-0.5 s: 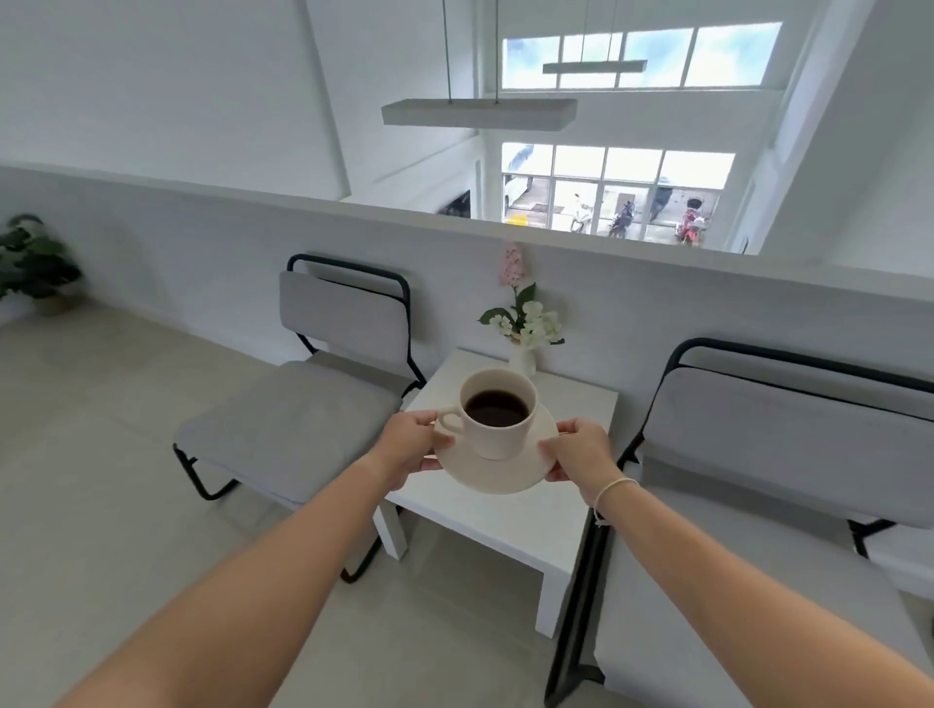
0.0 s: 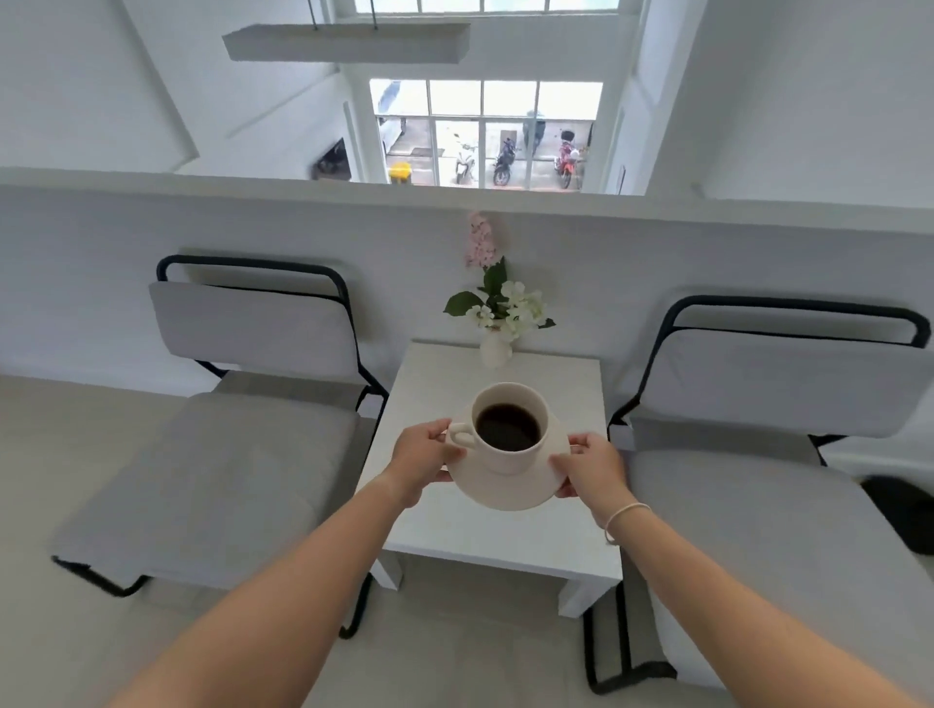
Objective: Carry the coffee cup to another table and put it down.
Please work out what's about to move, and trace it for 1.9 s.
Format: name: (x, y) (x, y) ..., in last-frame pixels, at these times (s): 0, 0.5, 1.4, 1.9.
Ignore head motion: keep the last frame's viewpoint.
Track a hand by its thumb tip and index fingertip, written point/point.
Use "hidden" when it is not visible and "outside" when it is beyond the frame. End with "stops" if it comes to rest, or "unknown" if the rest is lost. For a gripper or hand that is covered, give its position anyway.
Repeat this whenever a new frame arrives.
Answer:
white coffee cup with saucer: (508, 444) (495, 466) (493, 495) (493, 497)
left hand: (459, 454)/(474, 429) (460, 467)/(470, 447) (461, 492)/(472, 477) (467, 490)/(472, 479)
right hand: (553, 462)/(557, 445) (532, 477)/(534, 463) (522, 503)/(525, 494) (521, 506)/(525, 498)

